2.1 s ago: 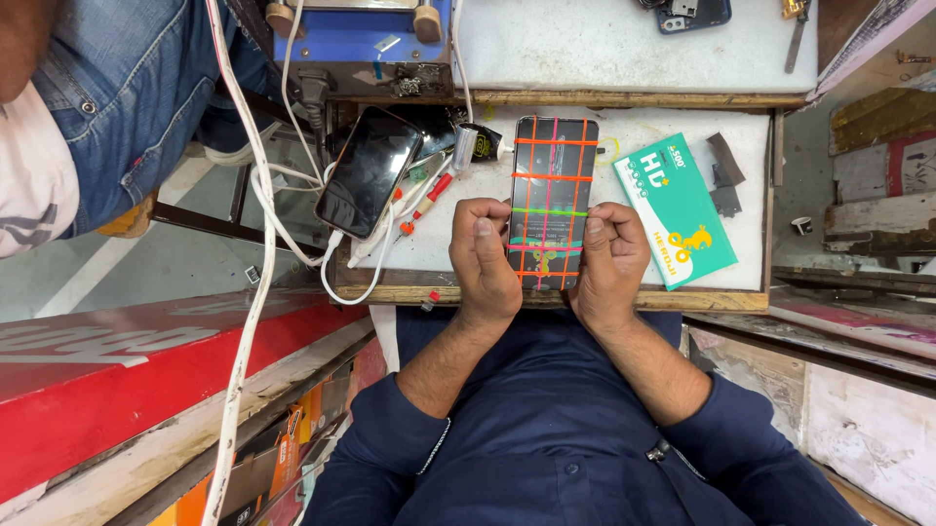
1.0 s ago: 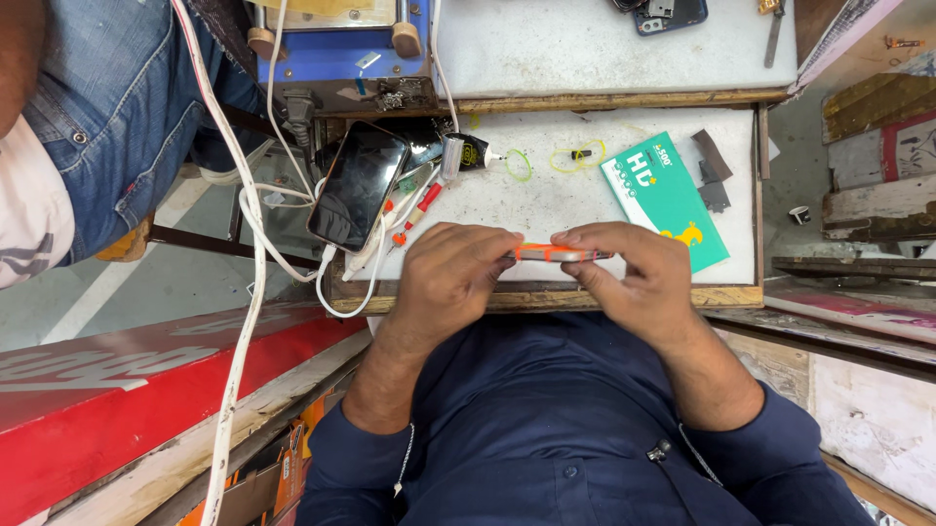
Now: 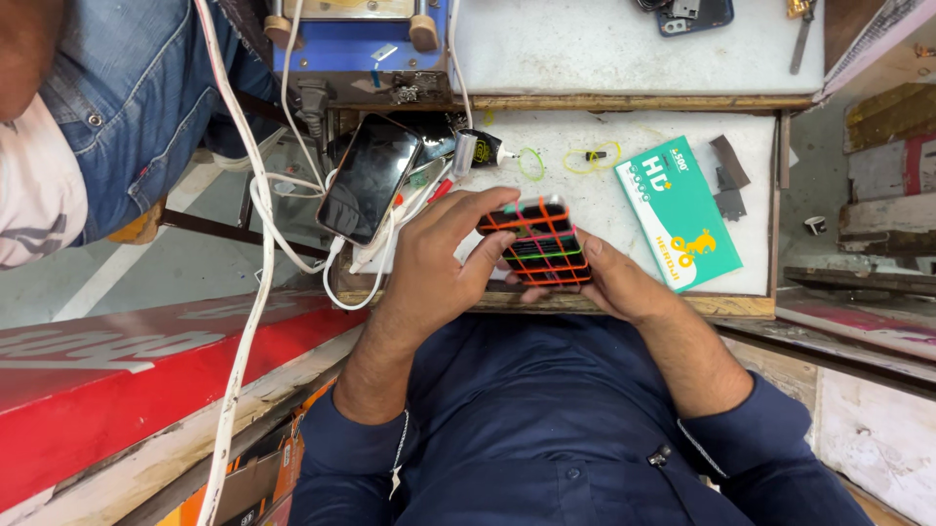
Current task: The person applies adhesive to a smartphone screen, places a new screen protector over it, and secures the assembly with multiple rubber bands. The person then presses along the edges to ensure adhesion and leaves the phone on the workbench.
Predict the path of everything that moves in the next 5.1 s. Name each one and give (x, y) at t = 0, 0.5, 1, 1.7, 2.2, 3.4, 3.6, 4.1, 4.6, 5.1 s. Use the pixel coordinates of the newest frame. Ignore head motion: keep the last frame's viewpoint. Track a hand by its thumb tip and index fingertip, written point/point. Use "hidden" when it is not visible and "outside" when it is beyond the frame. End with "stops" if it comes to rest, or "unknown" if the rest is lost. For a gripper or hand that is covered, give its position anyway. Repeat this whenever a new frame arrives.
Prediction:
smartphone wrapped in rubber bands: (538, 243) (561, 253) (550, 260) (579, 225) (586, 245) (543, 253) (543, 259) (542, 235) (572, 239) (587, 242)
left hand: (509, 240)/(513, 198) (544, 241)/(554, 179) (508, 242)/(505, 186) (568, 343)/(567, 291) (514, 273)/(504, 272) (547, 299)/(503, 204) (541, 304)/(506, 205) (501, 262)/(479, 205) (543, 254)/(542, 219) (567, 254)/(566, 232)
right hand: (586, 236)/(522, 232) (609, 243)/(524, 251) (613, 234)/(519, 257) (664, 229)/(548, 230) (659, 225)/(555, 238) (576, 327)/(558, 232) (569, 328)/(564, 228) (600, 275)/(680, 191) (597, 252)/(628, 195) (601, 254)/(598, 224)

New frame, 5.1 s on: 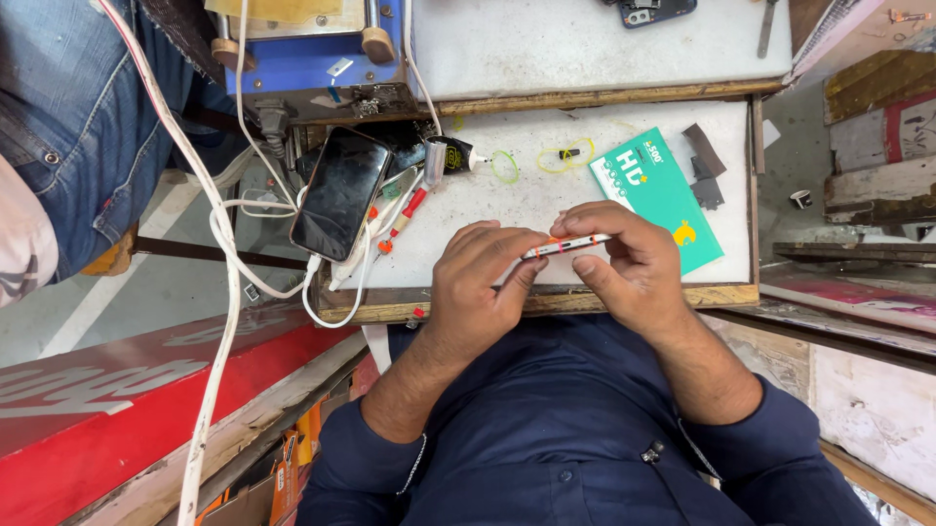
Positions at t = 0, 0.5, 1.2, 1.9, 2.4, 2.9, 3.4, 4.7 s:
smartphone wrapped in rubber bands: (562, 245) (580, 247) (547, 233) (576, 226) (575, 224) (548, 238) (549, 230) (513, 231)
left hand: (543, 260)/(539, 238) (559, 274)/(554, 248) (497, 217)/(514, 211) (576, 230)/(570, 214) (550, 230)/(551, 218) (512, 203)/(512, 204) (498, 199)/(497, 177) (475, 252)/(460, 181)
right hand: (577, 257)/(572, 226) (591, 251)/(581, 229) (616, 219)/(583, 210) (612, 228)/(598, 215) (593, 225)/(585, 211) (583, 228)/(575, 214) (619, 197)/(601, 189) (586, 230)/(532, 239)

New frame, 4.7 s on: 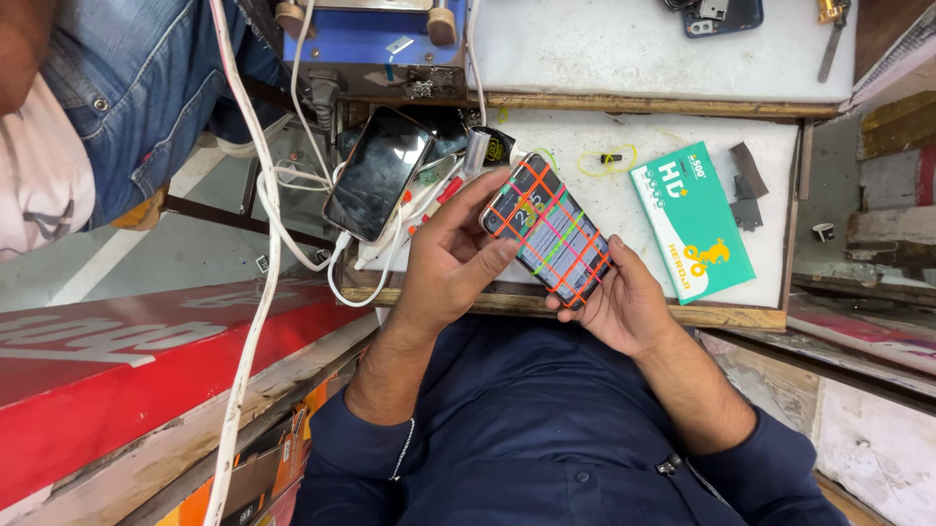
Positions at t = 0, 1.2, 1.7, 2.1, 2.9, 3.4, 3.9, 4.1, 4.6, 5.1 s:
smartphone wrapped in rubber bands: (547, 231) (447, 257) (467, 250) (446, 252) (438, 251) (448, 263) (540, 229) (574, 215) stops
black and silver glue tube: (497, 148) (497, 148) (497, 148) (497, 148) (497, 148) (497, 148) (497, 148) (496, 144) (554, 198) (564, 221)
small black glue cap: (610, 158) (610, 158) (610, 158) (610, 158) (610, 158) (610, 158) (625, 150) (625, 158) (615, 173) (618, 191)
yellow rubber band: (605, 161) (605, 161) (587, 173) (550, 184) (610, 142) (639, 14) stops
green rubber band: (545, 164) (545, 164) (545, 164) (545, 164) (605, 141) outside stops
left hand: (512, 247)/(504, 174) (426, 255)/(487, 200) (449, 253)/(491, 198) (437, 258)/(479, 203) (444, 262)/(483, 207) (442, 263)/(480, 209) (533, 215)/(527, 189) (503, 177)/(509, 138) (560, 211)/(554, 166) (578, 229)/(591, 190)
right hand: (618, 239)/(561, 242) (608, 163)/(621, 149) (600, 175)/(601, 163) (557, 181)/(560, 172) (611, 147)/(612, 117) (639, 60)/(637, 22) (626, 164)/(628, 149) (622, 169)/(625, 153) (614, 182)/(616, 170) (617, 201)/(621, 185)

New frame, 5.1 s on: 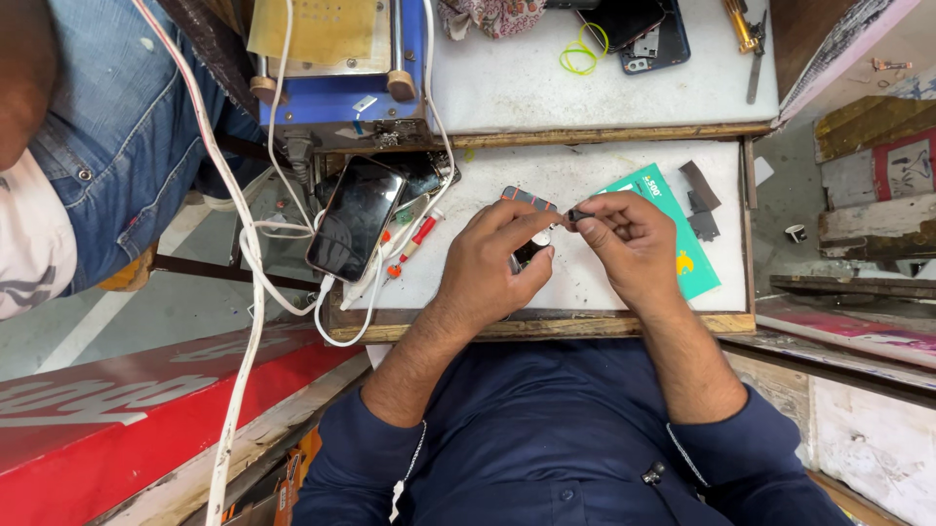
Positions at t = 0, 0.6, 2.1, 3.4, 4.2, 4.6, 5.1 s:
smartphone wrapped in rubber bands: (522, 226) (522, 226) (522, 226) (503, 245) (511, 217) (493, 209) (475, 223)
black and silver glue tube: (531, 248) (526, 260) (525, 269) (713, 27) stops
small black glue cap: (578, 216) (572, 228) (560, 240) (716, 67) stops
left hand: (547, 254)/(555, 217) (543, 256)/(556, 220) (533, 270)/(547, 233) (505, 282)/(495, 257) (536, 257)/(517, 241) (508, 254)/(507, 241) (514, 253)/(501, 241)
right hand: (583, 224)/(584, 209) (580, 230)/(579, 221) (584, 237)/(569, 233) (568, 249)/(558, 205) (546, 260)/(541, 232) (543, 252)/(544, 233) (519, 255)/(523, 233)

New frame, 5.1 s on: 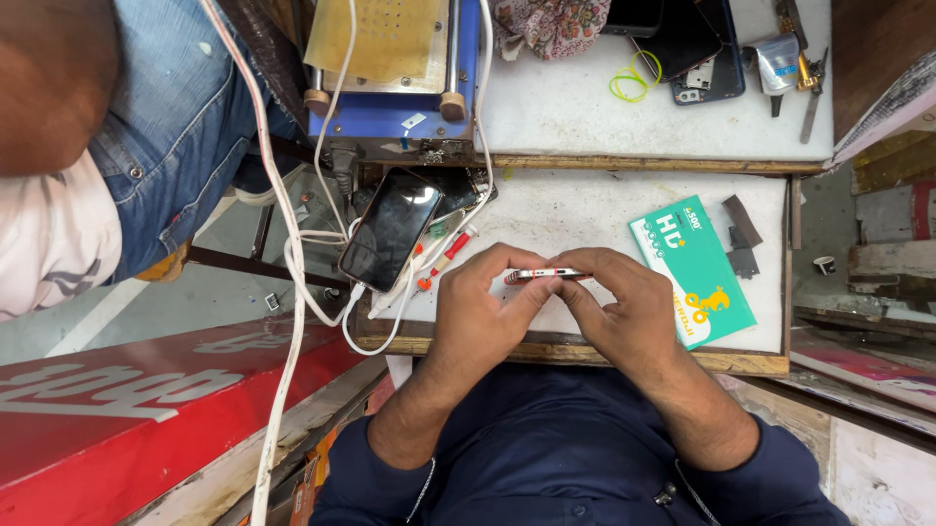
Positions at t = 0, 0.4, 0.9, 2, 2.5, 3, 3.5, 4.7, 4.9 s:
smartphone wrapped in rubber bands: (544, 275) (558, 271) (556, 266) (552, 271) (544, 270) (548, 261) (549, 264) (570, 267) (579, 261)
left hand: (551, 280)/(538, 266) (538, 271)/(547, 257) (528, 263)/(528, 245) (525, 248)/(519, 249) (558, 274)/(543, 263) (562, 266)/(542, 254) (540, 254)/(542, 241) (558, 267)/(540, 272) (559, 273)/(547, 274)
right hand: (554, 281)/(560, 260) (556, 278)/(561, 257) (557, 274)/(563, 251) (547, 281)/(553, 258) (552, 277)/(555, 252) (552, 271)/(553, 247) (580, 254)/(554, 241) (593, 250)/(586, 205) (600, 250)/(594, 208)

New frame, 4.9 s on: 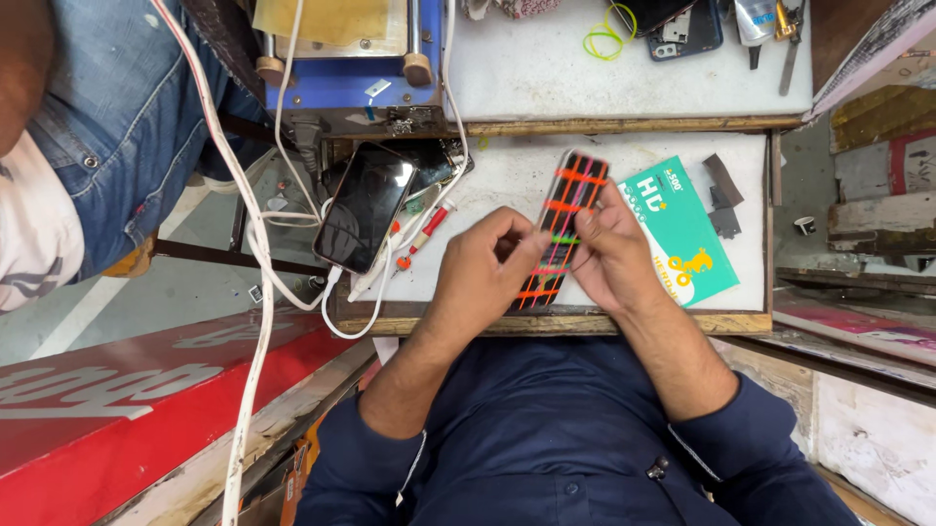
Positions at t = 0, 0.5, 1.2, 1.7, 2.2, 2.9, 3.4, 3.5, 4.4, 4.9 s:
smartphone wrapped in rubber bands: (560, 229) (570, 231) (512, 239) (511, 243) (498, 232) (501, 225) (514, 227) (515, 229) (516, 237) (534, 236)
left hand: (540, 242)/(528, 244) (521, 272)/(516, 237) (510, 263)/(502, 224) (514, 269)/(496, 225) (504, 262)/(485, 224) (512, 256)/(490, 220) (512, 256)/(495, 218) (512, 259)/(497, 222) (518, 268)/(499, 233) (529, 265)/(512, 226)
right hand: (581, 216)/(573, 173) (593, 220)/(584, 178) (578, 304)/(560, 268) (577, 283)/(561, 269) (579, 284)/(565, 266) (577, 269)/(568, 258) (620, 263)/(598, 249) (614, 280)/(594, 253) (594, 284)/(581, 268) (619, 257)/(598, 272)

